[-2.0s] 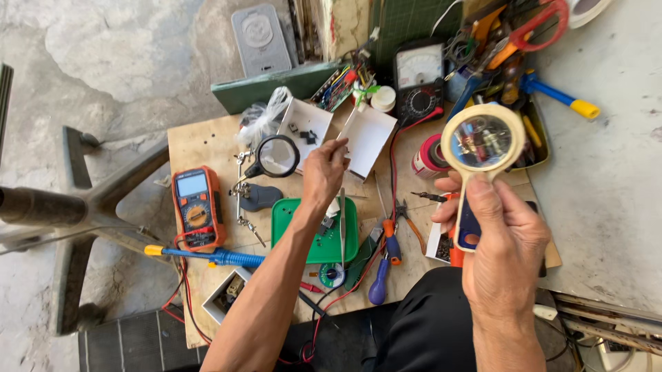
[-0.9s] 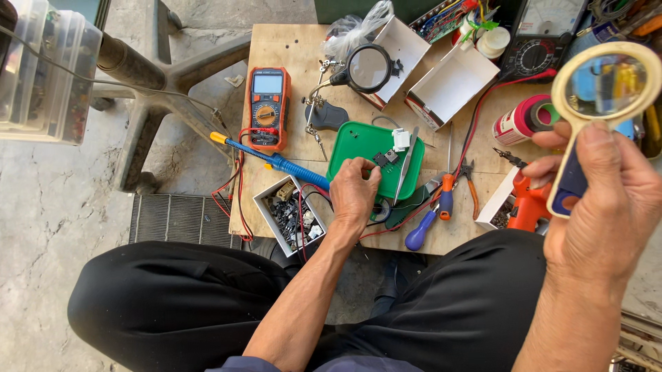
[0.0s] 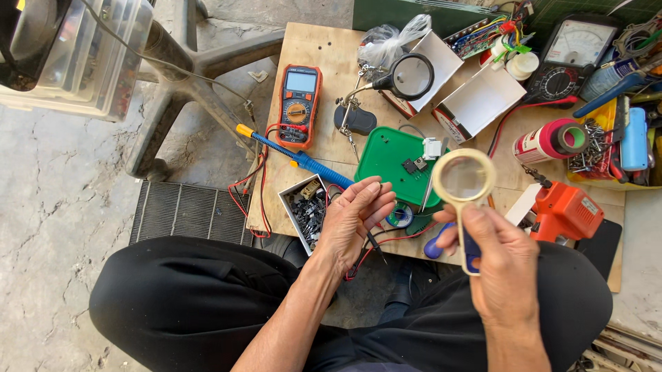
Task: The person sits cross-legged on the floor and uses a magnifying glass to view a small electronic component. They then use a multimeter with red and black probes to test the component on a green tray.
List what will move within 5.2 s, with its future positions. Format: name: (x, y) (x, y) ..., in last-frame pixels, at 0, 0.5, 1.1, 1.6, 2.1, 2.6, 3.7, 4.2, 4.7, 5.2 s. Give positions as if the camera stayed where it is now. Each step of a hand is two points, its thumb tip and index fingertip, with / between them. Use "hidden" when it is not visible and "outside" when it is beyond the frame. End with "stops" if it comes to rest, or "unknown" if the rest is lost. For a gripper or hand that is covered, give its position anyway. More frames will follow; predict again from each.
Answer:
cream and blue handheld magnifying glass: (464, 204) (433, 210) (386, 222) (385, 221) (385, 221) (384, 222) (383, 222) (383, 221) (384, 221) (540, 174)
right hand: (466, 208)/(447, 226) (434, 213)/(416, 215) (386, 225)/(373, 208) (384, 224)/(371, 206) (383, 225)/(371, 207) (382, 225)/(370, 207) (382, 224)/(370, 208) (379, 220)/(370, 211) (381, 221)/(370, 212) (538, 184)/(531, 160)

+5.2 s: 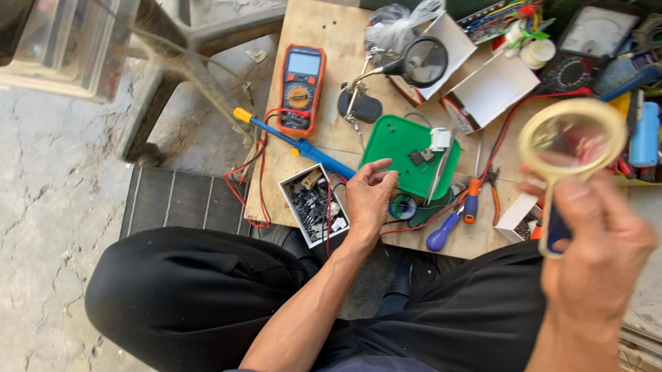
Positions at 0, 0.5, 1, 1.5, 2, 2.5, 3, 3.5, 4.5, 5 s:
cream and blue handheld magnifying glass: (566, 170) (619, 160) (601, 163) (531, 181) (472, 195) (446, 199) (407, 210) (399, 210) stops
tiny black electronic component: hidden hidden (411, 166) (391, 165) (390, 169) (392, 171) (402, 177) (390, 178) stops
left hand: (394, 173)/(393, 162) (402, 180)/(403, 168) (414, 168)/(408, 169) (386, 168)/(392, 157) (386, 173)/(392, 160) (386, 172)/(392, 167) (401, 181)/(394, 175) (392, 184)/(391, 166) stops
right hand: (563, 180)/(555, 155) (620, 163)/(589, 153) (599, 163)/(575, 164) (532, 184)/(510, 177) (473, 198)/(453, 191) (449, 199)/(430, 194) (407, 213)/(393, 205) (398, 216)/(388, 199) stops

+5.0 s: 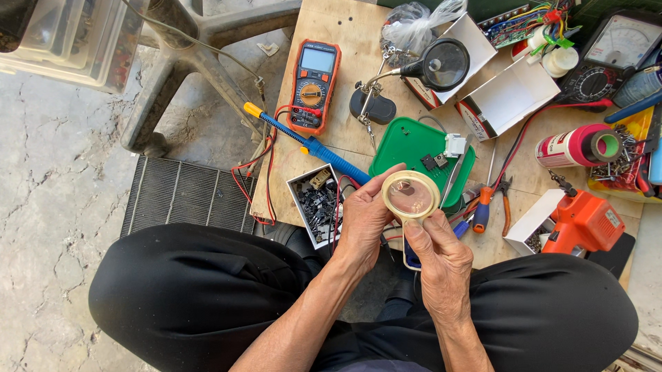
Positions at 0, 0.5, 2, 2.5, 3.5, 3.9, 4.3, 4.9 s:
cream and blue handheld magnifying glass: (411, 217) (413, 215) (396, 207) (395, 207) (395, 207) (423, 200) outside outside
tiny black electronic component: (407, 187) (407, 183) (390, 180) (391, 179) (391, 182) (394, 177) (431, 189) (462, 109)
left hand: (406, 187)/(406, 168) (404, 185)/(406, 170) (394, 187)/(391, 168) (392, 185)/(392, 168) (393, 186)/(392, 168) (393, 179)/(394, 169) (430, 189)/(424, 178) (456, 108)/(452, 110)
right hand: (408, 224)/(403, 203) (411, 222)/(403, 207) (394, 210)/(385, 195) (393, 209)/(383, 193) (393, 211)/(385, 197) (422, 206)/(416, 193) outside outside/(661, 192)

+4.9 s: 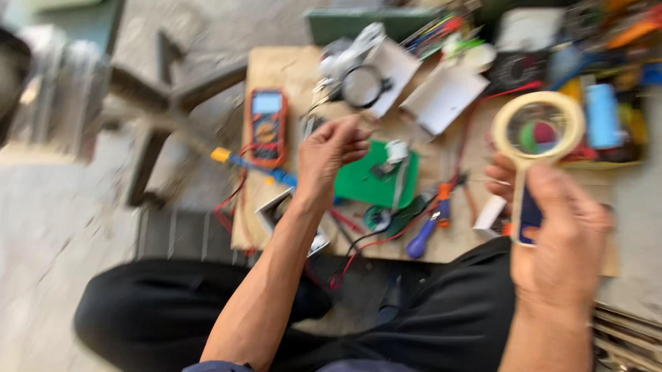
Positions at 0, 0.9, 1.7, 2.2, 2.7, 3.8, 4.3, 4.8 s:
cream and blue handheld magnifying glass: (534, 160) (441, 173) (434, 175) stops
metal tweezers: (400, 182) (400, 182) (401, 170) (426, 169) (326, 210) (425, 208) (404, 188) (384, 197)
small white box full of black components: (279, 212) (288, 225) (288, 218) stops
tiny black electronic component: hidden hidden hidden hidden hidden hidden (363, 173) (355, 196)
left hand: (354, 121)/(360, 123) (272, 231)/(260, 218) (301, 246)/(286, 237) (325, 262)/(323, 250) (349, 264)/(347, 253) (359, 187)/(355, 173) (367, 174)/(362, 175) (351, 189)/(354, 195)
right hand: (534, 166)/(515, 159) (445, 177)/(436, 181) (385, 174)/(398, 187) (398, 184)/(403, 192) (293, 211)/(289, 204) (409, 192)/(407, 190) (391, 187)/(393, 182) (362, 196)/(359, 190)

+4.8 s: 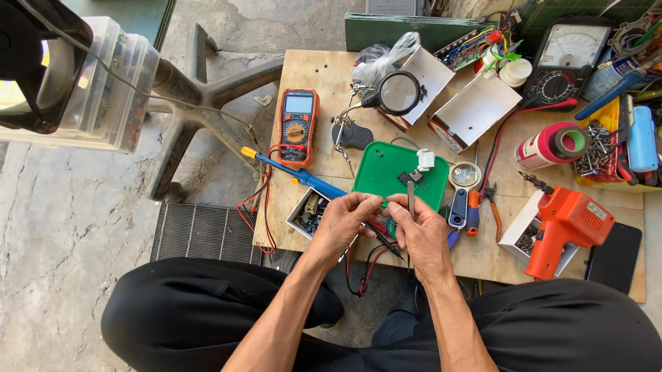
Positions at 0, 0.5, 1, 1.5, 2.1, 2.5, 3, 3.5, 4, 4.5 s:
metal tweezers: (412, 207) (401, 212) (380, 209) (378, 192) (379, 182) stops
tiny black electronic component: (384, 204) (377, 207) (361, 204) (360, 190) (354, 182) stops
left hand: (382, 197)/(382, 203) (373, 202)/(373, 210) (359, 203)/(359, 204) (334, 167)/(334, 167) (351, 159)/(350, 166) stops
right hand: (392, 204)/(388, 199) (380, 211)/(381, 208) (365, 209)/(365, 206) (361, 185)/(355, 192) (360, 178)/(358, 179) stops

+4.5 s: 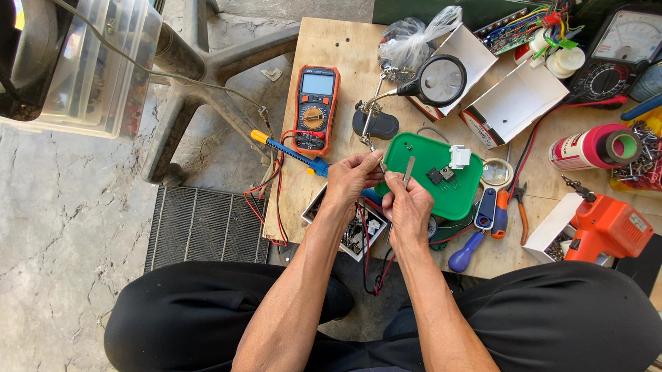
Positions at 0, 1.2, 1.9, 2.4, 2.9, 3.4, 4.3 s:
metal tweezers: (408, 178) (417, 174) (428, 183) stops
left hand: (382, 150)/(380, 158) (380, 174)/(385, 175) (385, 180)/(386, 175) (385, 180)/(386, 176) (385, 180)/(386, 179) (384, 180)/(386, 180) (315, 185)/(339, 209)
right hand: (386, 173)/(386, 176) (421, 190)/(422, 167) (393, 179)/(389, 170) (393, 179)/(388, 172) (393, 179)/(388, 171) (394, 179)/(389, 172) (472, 228)/(470, 221)

